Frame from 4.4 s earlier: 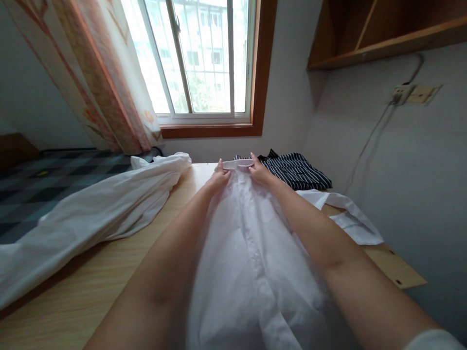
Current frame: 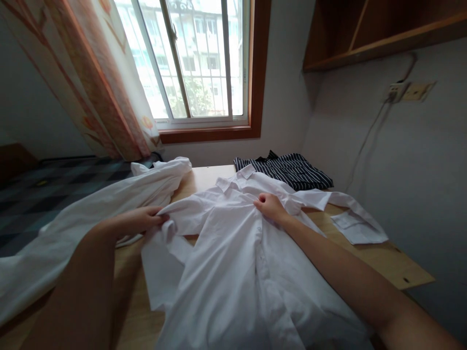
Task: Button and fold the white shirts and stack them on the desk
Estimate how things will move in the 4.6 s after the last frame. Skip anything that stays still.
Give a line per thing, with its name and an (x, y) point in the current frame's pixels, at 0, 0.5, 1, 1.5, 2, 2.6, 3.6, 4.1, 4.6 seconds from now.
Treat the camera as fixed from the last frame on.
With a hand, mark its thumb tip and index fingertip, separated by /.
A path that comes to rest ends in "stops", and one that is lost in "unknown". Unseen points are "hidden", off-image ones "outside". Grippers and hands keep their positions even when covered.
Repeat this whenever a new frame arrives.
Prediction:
white button-up shirt: (257, 251) (255, 251) (253, 248) (249, 245) (249, 243) (249, 246) (244, 254) stops
left hand: (173, 217)/(170, 214) (168, 192)/(158, 193) unknown
right hand: (255, 202)/(262, 206) (254, 202)/(261, 206) (251, 206)/(255, 211) (243, 210)/(248, 217) (243, 206)/(245, 212) (249, 205)/(249, 208) (304, 191)/(303, 193) (322, 211)/(331, 217) (291, 204)/(289, 199)

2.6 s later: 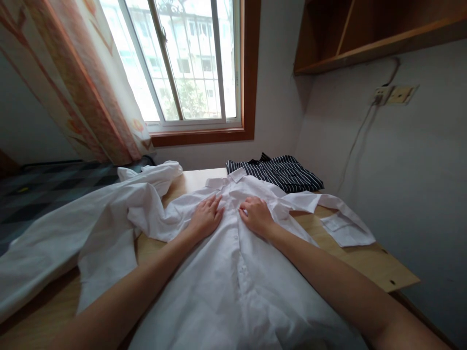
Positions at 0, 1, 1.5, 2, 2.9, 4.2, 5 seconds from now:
white button-up shirt: (239, 253) (235, 261) (235, 262) (235, 264) (248, 293) (249, 283) (249, 285)
left hand: (224, 209)/(223, 197) (240, 231)/(236, 215) (240, 233)/(235, 216) (240, 234)/(235, 216) (250, 243)/(240, 235) (239, 197)/(240, 186) (249, 239)/(250, 222)
right hand: (239, 210)/(240, 213) (295, 195)/(294, 196) (313, 214)/(322, 220) (282, 208)/(281, 202) (265, 208)/(263, 212) (271, 195)/(274, 197) (251, 220)/(247, 211)

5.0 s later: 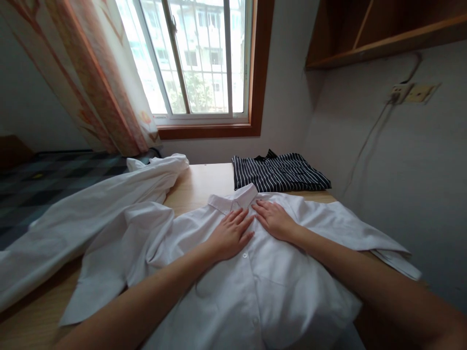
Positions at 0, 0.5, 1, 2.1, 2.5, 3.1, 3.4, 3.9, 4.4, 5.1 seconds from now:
left hand: (253, 233)/(254, 218) (210, 201)/(210, 200) (210, 200)/(207, 203) (229, 200)/(232, 201) (231, 207)/(234, 198) (234, 208)/(235, 209) (232, 206)/(236, 208) (236, 208)/(237, 205) (234, 208)/(240, 203) (235, 206)/(236, 206)
right hand: (256, 216)/(251, 206) (260, 212)/(256, 208) (246, 203)/(242, 199) (256, 196)/(254, 196) unknown

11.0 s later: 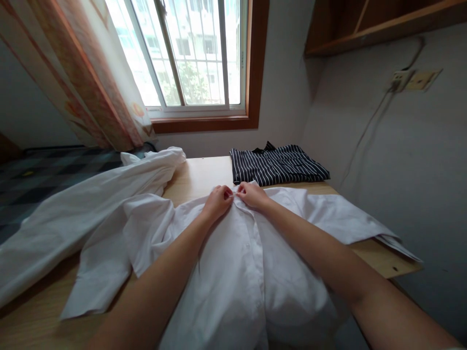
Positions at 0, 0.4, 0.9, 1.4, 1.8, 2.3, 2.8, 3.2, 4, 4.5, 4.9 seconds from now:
white button-up shirt: (258, 266) (258, 268) (257, 267) (257, 267) (257, 266) (257, 266) (255, 252) (252, 236) (253, 245) stops
left hand: (230, 197)/(233, 196) (234, 206)/(232, 200) (232, 204)/(230, 200) (229, 189)/(228, 193) (210, 188)/(205, 194) (208, 200)/(201, 203) (202, 176)/(200, 177) (203, 166)/(199, 164) (230, 191)/(235, 193) (238, 193)/(237, 194) (238, 193)/(237, 194)
right hand: (238, 195)/(238, 195) (241, 204)/(234, 200) (237, 209)/(234, 202) (235, 212)/(234, 202) (267, 184)/(263, 183) (263, 193)/(266, 192) (268, 166)/(266, 167) (265, 160)/(261, 158) (241, 195)/(241, 192) (246, 190)/(242, 189) (243, 190)/(241, 191)

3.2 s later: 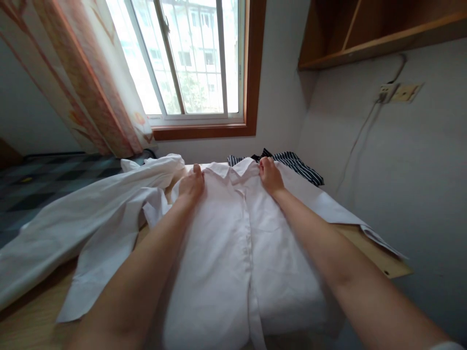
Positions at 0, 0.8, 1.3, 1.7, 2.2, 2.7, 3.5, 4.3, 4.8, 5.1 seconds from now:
white button-up shirt: (248, 241) (249, 251) stops
left hand: (201, 172)/(198, 170) (227, 197)/(232, 198) (235, 199)/(234, 199) (235, 198)/(234, 200) stops
right hand: (261, 166)/(257, 165) (238, 201)/(238, 197) (243, 195)/(239, 194) (240, 196)/(238, 196) (242, 196)/(238, 194) (240, 196)/(235, 196) (236, 196)/(234, 197) stops

